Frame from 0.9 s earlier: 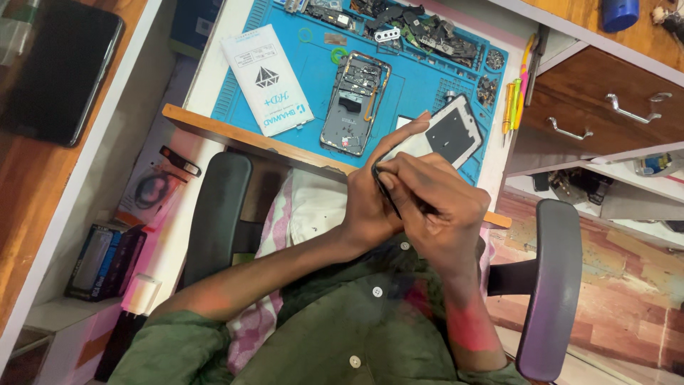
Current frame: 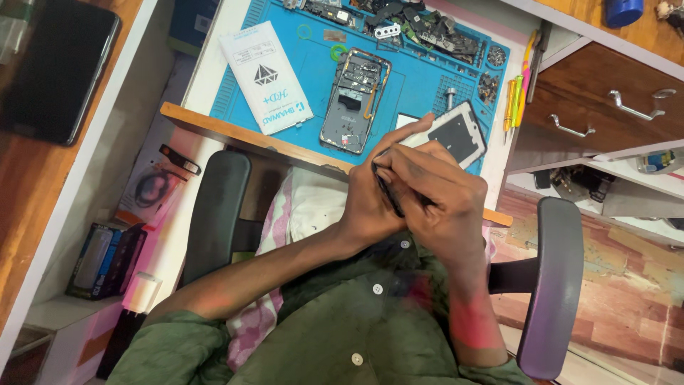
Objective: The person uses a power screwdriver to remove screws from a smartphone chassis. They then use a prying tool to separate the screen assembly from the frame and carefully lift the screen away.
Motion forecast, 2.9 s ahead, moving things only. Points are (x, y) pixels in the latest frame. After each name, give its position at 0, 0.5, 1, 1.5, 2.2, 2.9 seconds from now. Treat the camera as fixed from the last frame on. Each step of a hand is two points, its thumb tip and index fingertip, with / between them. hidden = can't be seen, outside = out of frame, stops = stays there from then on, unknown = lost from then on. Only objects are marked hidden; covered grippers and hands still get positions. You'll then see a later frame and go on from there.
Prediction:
black and white smartphone frame: (432, 161) (438, 166) (437, 173) (439, 170) (451, 189) (450, 190)
left hand: (432, 196)/(421, 120) (438, 202)/(431, 139) (435, 204)/(435, 132) (438, 201)/(437, 148) (433, 227)/(442, 156) (429, 226)/(441, 157)
right hand: (386, 173)/(389, 156) (394, 167)/(402, 151) (395, 176)/(398, 159) (397, 166)/(405, 148) (410, 173)/(414, 156) (409, 171)/(413, 154)

